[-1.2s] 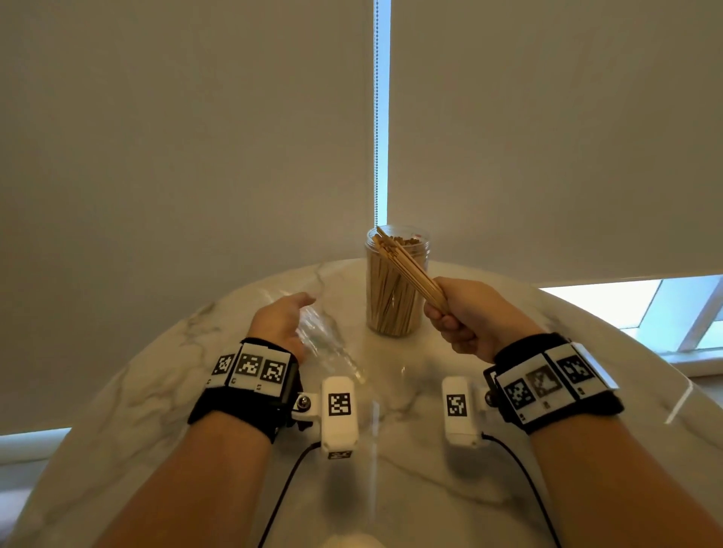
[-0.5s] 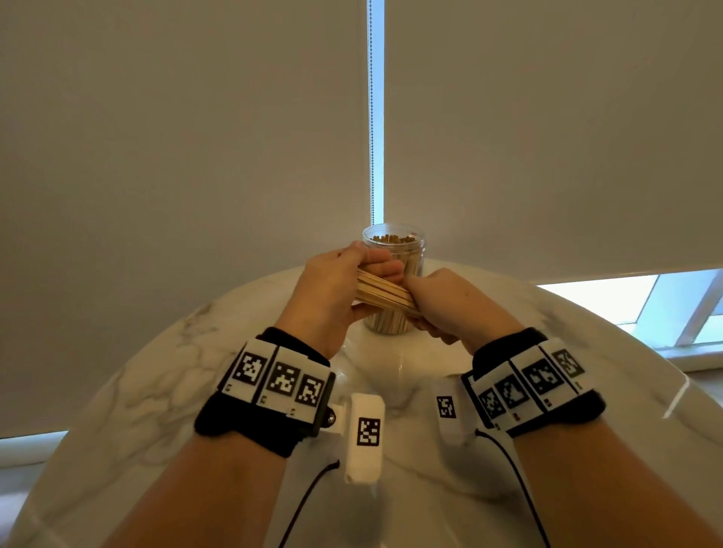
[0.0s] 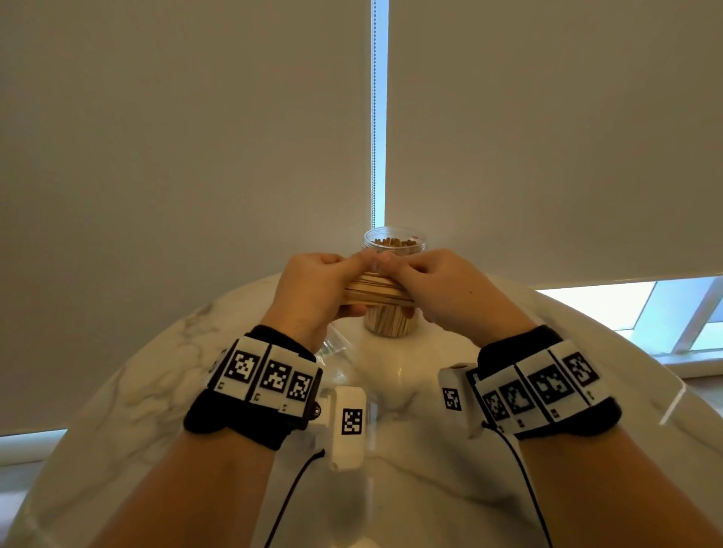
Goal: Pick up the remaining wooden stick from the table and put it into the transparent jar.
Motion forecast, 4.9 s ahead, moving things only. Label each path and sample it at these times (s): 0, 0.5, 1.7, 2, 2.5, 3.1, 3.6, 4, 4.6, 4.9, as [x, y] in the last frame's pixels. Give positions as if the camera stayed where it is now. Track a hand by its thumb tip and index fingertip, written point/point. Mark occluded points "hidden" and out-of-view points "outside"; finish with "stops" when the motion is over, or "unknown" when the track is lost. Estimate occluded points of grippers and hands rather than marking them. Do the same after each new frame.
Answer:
bundle of wooden sticks: [376, 290] [399, 293] [371, 282] [386, 276] [406, 222] [390, 237] [388, 244] [392, 241] [398, 243] [395, 255]
left hand: [376, 246]/[374, 270] [389, 236]/[386, 280] [354, 241]/[361, 277] [339, 232]/[372, 262] [429, 252]/[354, 218] [414, 269]/[372, 232] stops
right hand: [385, 248]/[384, 291] [412, 257]/[420, 298] [383, 237]/[393, 277] [427, 243]/[445, 287] [428, 187]/[444, 205] [372, 214]/[399, 213] [383, 215]/[392, 222] [384, 226]/[389, 229] [388, 229]/[386, 230] [379, 233]/[381, 239]

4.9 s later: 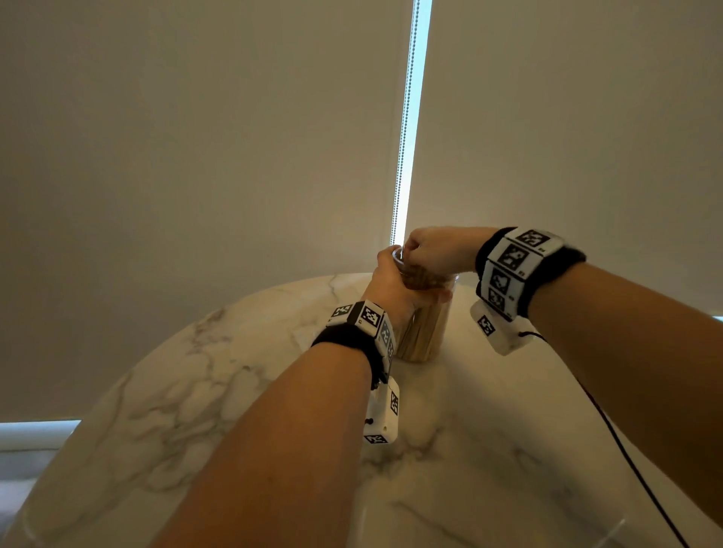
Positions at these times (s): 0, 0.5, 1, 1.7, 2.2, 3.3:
bundle of wooden sticks: [425, 278] [424, 283] [424, 306] stops
right hand: [409, 254]/[408, 259] [409, 256]/[407, 257] [406, 250]/[404, 246] [407, 254]/[405, 256] [422, 268]/[416, 265] [424, 231]/[417, 227]

